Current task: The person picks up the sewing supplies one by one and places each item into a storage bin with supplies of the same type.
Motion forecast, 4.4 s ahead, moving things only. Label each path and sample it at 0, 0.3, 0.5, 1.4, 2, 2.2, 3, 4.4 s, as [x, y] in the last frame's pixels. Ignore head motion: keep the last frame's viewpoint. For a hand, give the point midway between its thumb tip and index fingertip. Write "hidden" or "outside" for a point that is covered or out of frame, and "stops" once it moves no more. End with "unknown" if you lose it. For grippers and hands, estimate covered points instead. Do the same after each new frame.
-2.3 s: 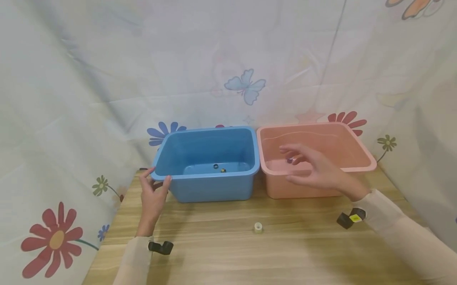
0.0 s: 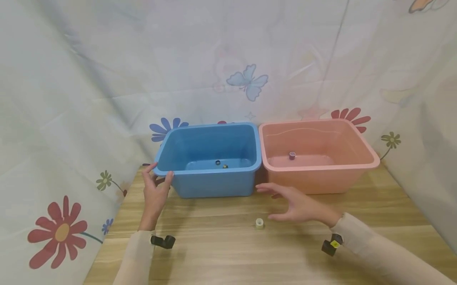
right hand: [256, 200] [255, 205] [254, 209] [253, 220] stops

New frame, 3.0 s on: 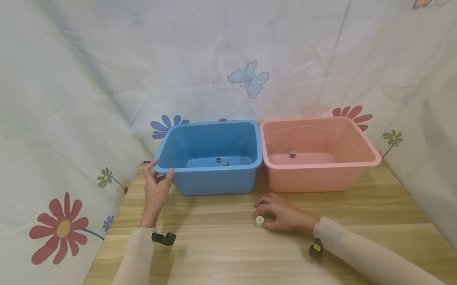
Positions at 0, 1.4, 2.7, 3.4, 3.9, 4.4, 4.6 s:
pale yellow thread spool: [260, 221] [261, 219] [260, 213] [260, 211] [259, 209] [259, 206] [260, 204]
right hand: [255, 220] [257, 218] [255, 213] [255, 210] [254, 208] [255, 204] [255, 201]

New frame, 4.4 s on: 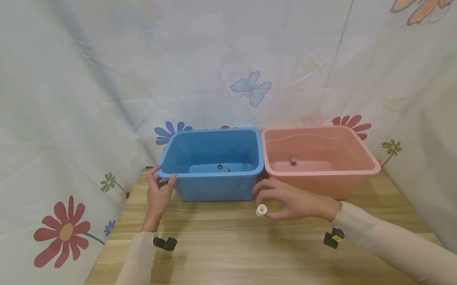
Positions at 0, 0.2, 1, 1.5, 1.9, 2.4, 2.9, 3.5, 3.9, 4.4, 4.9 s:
pale yellow thread spool: [261, 211] [262, 208] [269, 186] [271, 177] [274, 166] [278, 154] [281, 146] [285, 139] [288, 136] [292, 134] [299, 130]
right hand: [256, 209] [257, 206] [263, 189] [265, 178] [267, 166] [272, 158] [274, 147] [278, 142] [282, 139] [286, 137] [292, 134]

